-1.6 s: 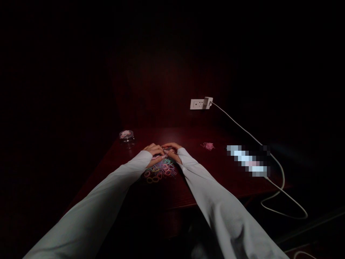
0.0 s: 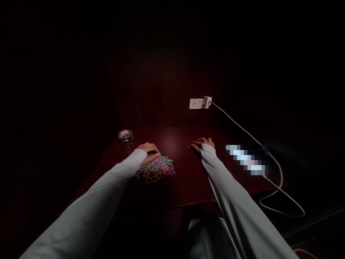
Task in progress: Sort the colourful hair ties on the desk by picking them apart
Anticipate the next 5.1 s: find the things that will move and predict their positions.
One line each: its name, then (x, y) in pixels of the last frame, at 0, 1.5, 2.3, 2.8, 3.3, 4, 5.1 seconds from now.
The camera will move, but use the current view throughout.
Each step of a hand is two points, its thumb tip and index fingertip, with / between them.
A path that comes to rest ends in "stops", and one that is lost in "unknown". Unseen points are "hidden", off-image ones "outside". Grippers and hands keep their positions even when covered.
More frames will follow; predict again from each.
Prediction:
small purple hair tie: hidden (166, 152) (172, 149) (191, 146) hidden hidden hidden
small purple hair tie: hidden hidden hidden hidden hidden (166, 153) (190, 146)
left hand: (159, 153)/(158, 154) (163, 152)/(165, 147) (162, 152)/(160, 155) stops
right hand: (193, 144)/(192, 142) (165, 152)/(167, 153) (175, 147)/(176, 149) (193, 144)/(193, 146) (190, 144)/(191, 144) (166, 150)/(166, 153) (192, 141)/(192, 144)

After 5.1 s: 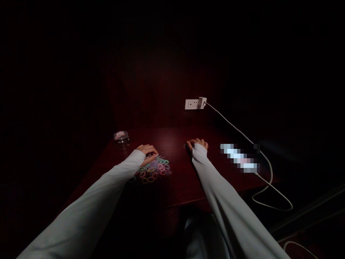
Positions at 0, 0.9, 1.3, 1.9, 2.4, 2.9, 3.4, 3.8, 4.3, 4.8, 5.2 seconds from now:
small purple hair tie: hidden hidden hidden hidden hidden (163, 153) (165, 151) (163, 154) (185, 140) (184, 145) hidden
left hand: (157, 154)/(156, 156) (158, 154)/(156, 156) (158, 154)/(157, 157) (156, 149)/(154, 153) (156, 150)/(154, 153) (159, 153)/(159, 153) (160, 154)/(160, 156) (161, 154)/(160, 156) (152, 147)/(153, 149) (151, 147)/(156, 148) (151, 146)/(158, 152)
right hand: (187, 141)/(188, 143) (188, 146)/(189, 145) (188, 145)/(187, 145) (165, 157)/(164, 155) (164, 154)/(168, 155) (164, 150)/(166, 152) (165, 149)/(165, 150) (161, 153)/(163, 155) (186, 139)/(187, 142) (185, 143)/(187, 145) (192, 139)/(191, 144)

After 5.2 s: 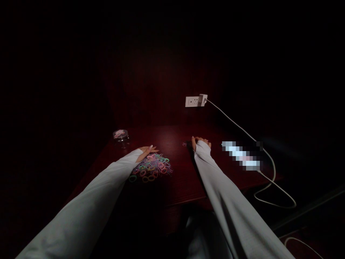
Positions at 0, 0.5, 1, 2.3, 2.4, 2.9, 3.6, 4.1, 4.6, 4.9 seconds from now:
small purple hair tie: hidden hidden hidden hidden hidden hidden hidden (166, 149) (165, 151) (173, 143)
right hand: (193, 137)/(192, 142) (191, 138)/(191, 142) (190, 138)/(189, 142) (179, 143)/(179, 146) (179, 143)/(179, 146) (179, 143)/(178, 145) (179, 142)/(178, 146) (169, 148)/(168, 147) (164, 150)/(166, 151) (176, 141)/(176, 143)

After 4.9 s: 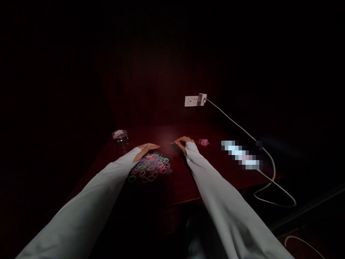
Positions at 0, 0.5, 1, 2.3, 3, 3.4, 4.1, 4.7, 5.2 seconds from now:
small purple hair tie: (172, 143) (184, 143) hidden hidden hidden hidden hidden hidden hidden
small purple hair tie: hidden hidden hidden (164, 151) (170, 147) (186, 140) hidden hidden hidden
left hand: (151, 143)/(160, 148) (150, 144)/(157, 154) (149, 145)/(156, 156) (157, 148)/(165, 151) (156, 151)/(159, 152) (153, 152)/(155, 153) (153, 151)/(154, 151) (156, 168)/(159, 154) (157, 166)/(158, 155)
right hand: (175, 141)/(175, 143) (187, 141)/(188, 143) (185, 138)/(185, 142) (162, 150)/(163, 151) (169, 146)/(171, 147) (188, 139)/(188, 140) (193, 135)/(190, 138) (165, 144)/(163, 147) (158, 158)/(157, 156)

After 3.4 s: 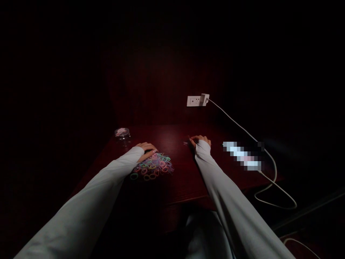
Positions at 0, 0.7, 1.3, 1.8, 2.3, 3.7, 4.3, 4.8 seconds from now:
small purple hair tie: hidden hidden hidden hidden (161, 152) (162, 150) (184, 138) hidden
left hand: (155, 151)/(157, 152) (155, 149)/(156, 150) (158, 166)/(161, 153) stops
right hand: (189, 139)/(189, 140) (194, 135)/(192, 137) (166, 143)/(165, 146) (159, 157)/(158, 155) (161, 153)/(161, 152) (159, 150)/(163, 152) (186, 137)/(187, 140) (189, 134)/(189, 138)

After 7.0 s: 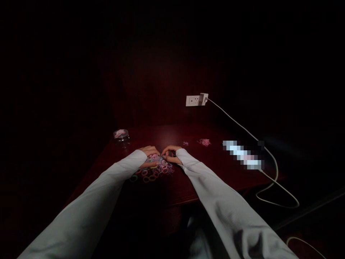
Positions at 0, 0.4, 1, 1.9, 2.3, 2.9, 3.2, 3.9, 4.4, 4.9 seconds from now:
small purple hair tie: hidden hidden hidden (163, 154) (164, 151) (163, 153) (164, 153) (163, 152) (190, 140) (184, 144)
left hand: (159, 163)/(160, 157) (159, 163)/(161, 157) (159, 163)/(160, 157) (160, 164)/(160, 157) (159, 164)/(162, 153) (159, 152)/(158, 156) (158, 151)/(157, 155) (160, 154)/(159, 156) (159, 157)/(160, 157) (163, 170)/(167, 155)
right hand: (164, 157)/(162, 156) (164, 154)/(166, 158) (163, 160)/(162, 158) (161, 153)/(164, 154) (162, 151)/(165, 153) (162, 153)/(164, 154) (163, 151)/(165, 156) (161, 152)/(163, 154) (191, 138)/(192, 141) (187, 144)/(189, 145)

